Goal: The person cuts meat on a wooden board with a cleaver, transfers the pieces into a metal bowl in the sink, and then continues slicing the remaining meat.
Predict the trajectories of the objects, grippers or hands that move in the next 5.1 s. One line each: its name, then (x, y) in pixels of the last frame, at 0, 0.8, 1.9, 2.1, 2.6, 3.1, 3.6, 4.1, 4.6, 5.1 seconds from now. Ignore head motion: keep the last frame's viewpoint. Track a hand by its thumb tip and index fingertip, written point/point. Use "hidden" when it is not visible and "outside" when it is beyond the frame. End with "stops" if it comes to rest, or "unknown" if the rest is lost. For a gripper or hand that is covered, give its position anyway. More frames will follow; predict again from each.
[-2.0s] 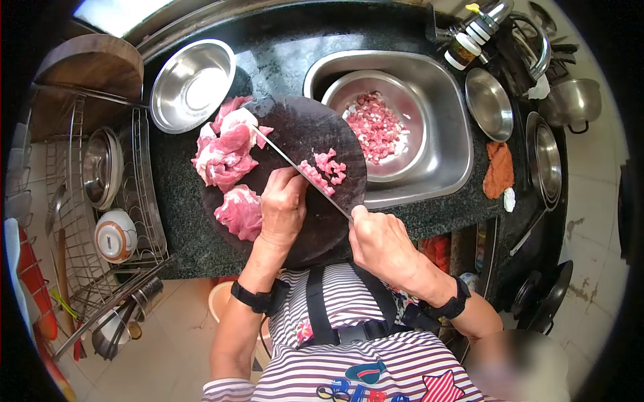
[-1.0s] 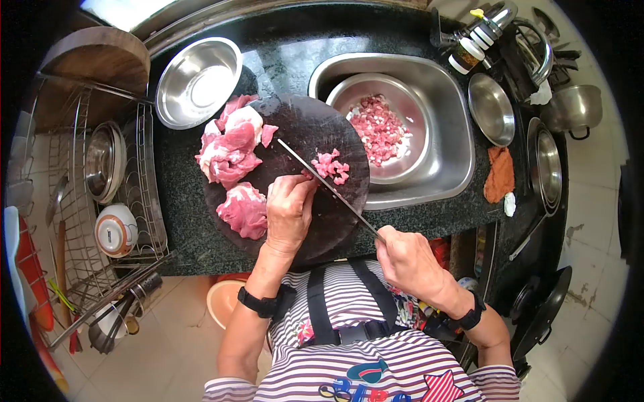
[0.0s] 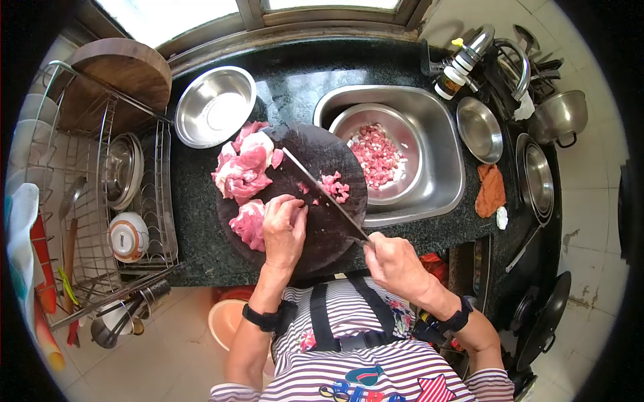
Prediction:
steel cleaver: (327, 196) (412, 159) (460, 176) (448, 159) (447, 167) (453, 167) (442, 173) (428, 189) (363, 201) (357, 217)
small pink meat scrap: (277, 158) (277, 158) (277, 158) (277, 158) (277, 158) (277, 158) (277, 158) (286, 153) (326, 195) (326, 194)
left hand: (303, 210)/(300, 204) (322, 197)/(321, 190) (363, 145)/(401, 148) (372, 146)/(407, 150) (399, 155)/(403, 156) (389, 155)/(396, 157) (311, 156)/(305, 147) (289, 165)/(293, 150) (324, 217)/(326, 198) (323, 211)/(331, 195)
right hand: (368, 249)/(374, 248) (429, 197)/(433, 204) (487, 199)/(485, 206) (474, 186)/(473, 195) (475, 190)/(473, 198) (480, 192)/(477, 199) (469, 201)/(466, 208) (452, 225)/(450, 232) (421, 248)/(423, 244) (413, 255)/(415, 249)

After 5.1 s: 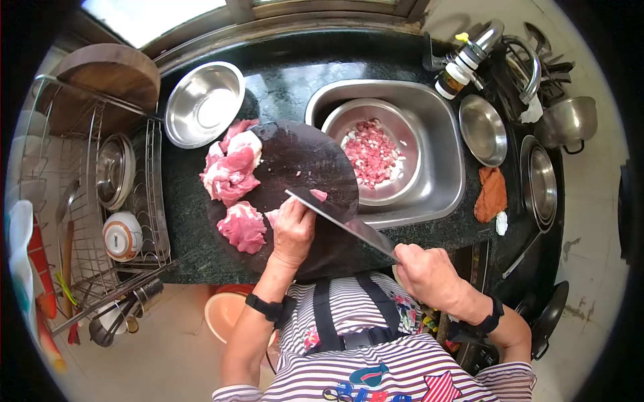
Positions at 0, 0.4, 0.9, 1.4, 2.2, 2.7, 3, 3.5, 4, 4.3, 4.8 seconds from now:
steel cleaver: (345, 223) (340, 215) (331, 216) (313, 200) (331, 214) (305, 198) (329, 176) (336, 192) (416, 181) (429, 190) (413, 196)
small pink meat scrap: (315, 197) (316, 194) (319, 199) (315, 194) (320, 199) (312, 195) (313, 194) (315, 193) (317, 192) (317, 184) (294, 183)
left hand: (312, 214)/(319, 198) (306, 212)/(316, 198) (305, 213)/(313, 200) (309, 209)/(317, 197) (307, 210)/(313, 201) (306, 210)/(313, 199) (308, 204)/(307, 197) (293, 189)/(306, 180) (293, 216)/(317, 182) (304, 193)/(315, 177) (292, 185)/(293, 173)
right hand: (401, 265)/(404, 260) (397, 256)/(398, 248) (390, 260)/(392, 254) (372, 241)/(378, 237) (390, 252)/(391, 245) (367, 243)/(367, 235) (375, 234)/(379, 234) (374, 229)/(376, 238) (436, 226)/(433, 235) (444, 232)/(440, 240) (428, 240)/(425, 246)

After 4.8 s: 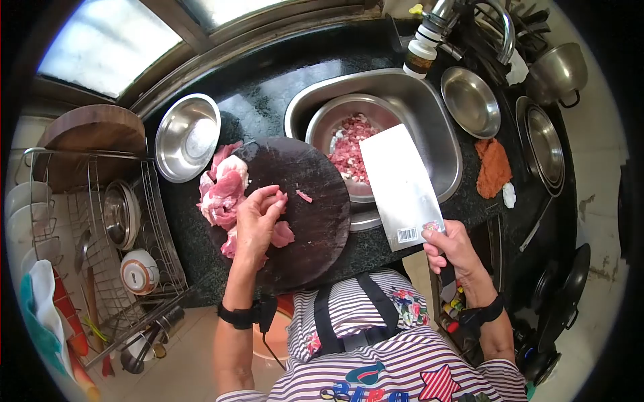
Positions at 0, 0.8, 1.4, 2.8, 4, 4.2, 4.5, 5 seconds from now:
steel cleaver: (401, 189) (394, 190) (337, 202) (325, 220) (310, 218) (326, 207) (321, 225) (384, 169)
small pink meat scrap: (283, 197) (294, 187) (308, 196) (308, 199) (301, 199) (305, 200) (305, 200) hidden
left hand: (280, 200)/(280, 188) (296, 193)/(296, 182) (308, 205)/(307, 194) (300, 214)/(303, 199) (300, 212)/(302, 202) (299, 213)/(298, 204) (277, 221)/(275, 215) (271, 226)/(267, 221)
right hand: (425, 232)/(423, 238) (419, 238)/(419, 247) (393, 249)/(397, 246) (386, 253)/(386, 246) (369, 249)/(373, 245) (383, 251)/(388, 249) (380, 261)/(384, 257) (419, 219)/(423, 221)

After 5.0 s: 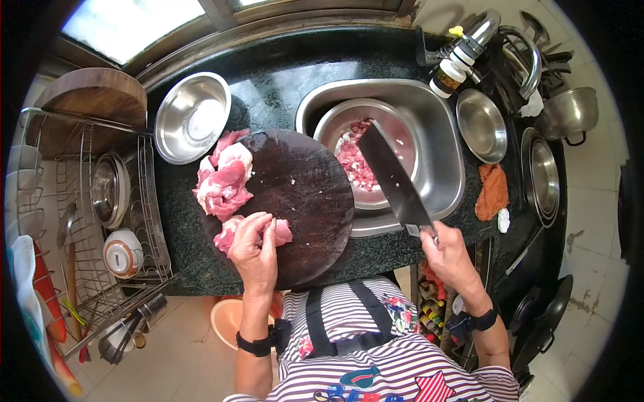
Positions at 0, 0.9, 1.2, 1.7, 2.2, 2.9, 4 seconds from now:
steel cleaver: (394, 181) (425, 209) (447, 207) (458, 204) (458, 204) (464, 203) (472, 202)
metal bowl of diced meat: (365, 154) (365, 154) (365, 154) (368, 152) (389, 151) stops
left hand: (273, 224)/(269, 218) (355, 142)/(389, 161) (377, 158)/(378, 164) (373, 176)/(348, 177) (390, 193)/(379, 194) (351, 212)/(345, 211) (377, 200)/(376, 199)
right hand: (423, 235)/(426, 236) (453, 238)/(455, 244) (467, 236)/(466, 239) (476, 231)/(475, 234) (478, 230)/(476, 232) (484, 230)/(482, 231) (493, 228)/(490, 231)

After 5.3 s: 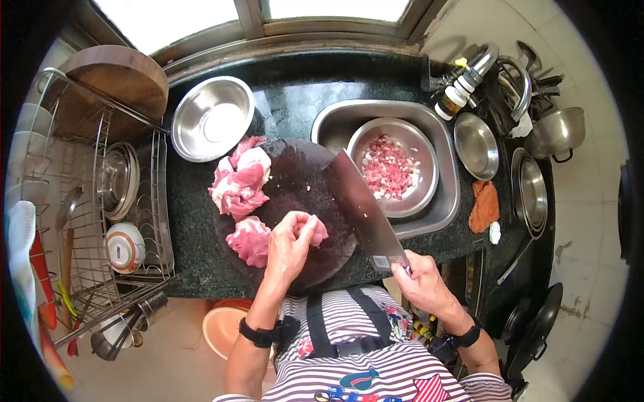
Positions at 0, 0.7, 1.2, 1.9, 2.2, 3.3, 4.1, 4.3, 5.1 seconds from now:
steel cleaver: (366, 214) (347, 218) (342, 233) (313, 225) (297, 221) (350, 226) (324, 234) (307, 217) (316, 229)
flat pink meat slice: (315, 231) (309, 223) (303, 226) (304, 221) (303, 219) (313, 218) (317, 212) (312, 207) (314, 219)
left hand: (315, 222)/(313, 225) (303, 226)/(296, 213) (301, 225)/(295, 221) (300, 228)/(295, 223) (299, 229)/(295, 226) (306, 236)/(311, 219) (308, 229)/(316, 212) (313, 228)/(318, 213) (309, 231)/(312, 220)
right hand: (393, 267)/(396, 270) (386, 270)/(389, 267) (381, 282)/(383, 280) (354, 275)/(360, 272) (345, 268)/(349, 265) (390, 278)/(392, 275) (374, 283)/(375, 275) (361, 264)/(362, 259) (369, 271)/(370, 266)

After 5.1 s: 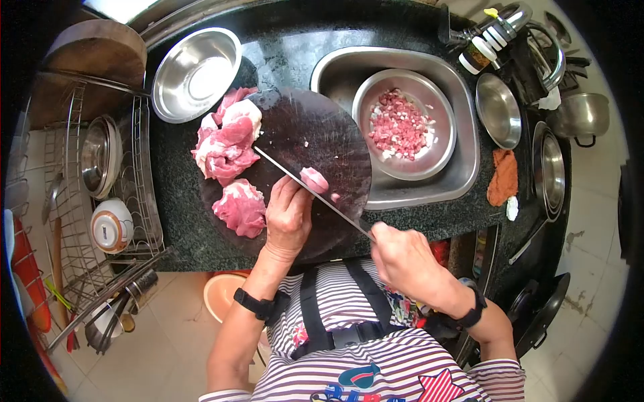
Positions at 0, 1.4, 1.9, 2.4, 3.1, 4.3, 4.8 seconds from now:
steel cleaver: (315, 194) (303, 184) (320, 197) (299, 159) (362, 148) (364, 176) (363, 174)
flat pink meat slice: (313, 181) (317, 179) (321, 176) (320, 175) (335, 173) (331, 169) (331, 162)
left hand: (307, 196)/(310, 182) (304, 200)/(309, 187) (303, 198)/(303, 188) (305, 196)/(306, 188) (329, 186)/(330, 173) (332, 184)/(339, 174) (332, 182)/(339, 173)
right hand: (377, 246)/(378, 240) (361, 237)/(364, 234) (375, 258)/(377, 253) (347, 224)/(356, 224) (395, 216)/(398, 216) (410, 241)/(413, 237) (405, 236)/(409, 233)

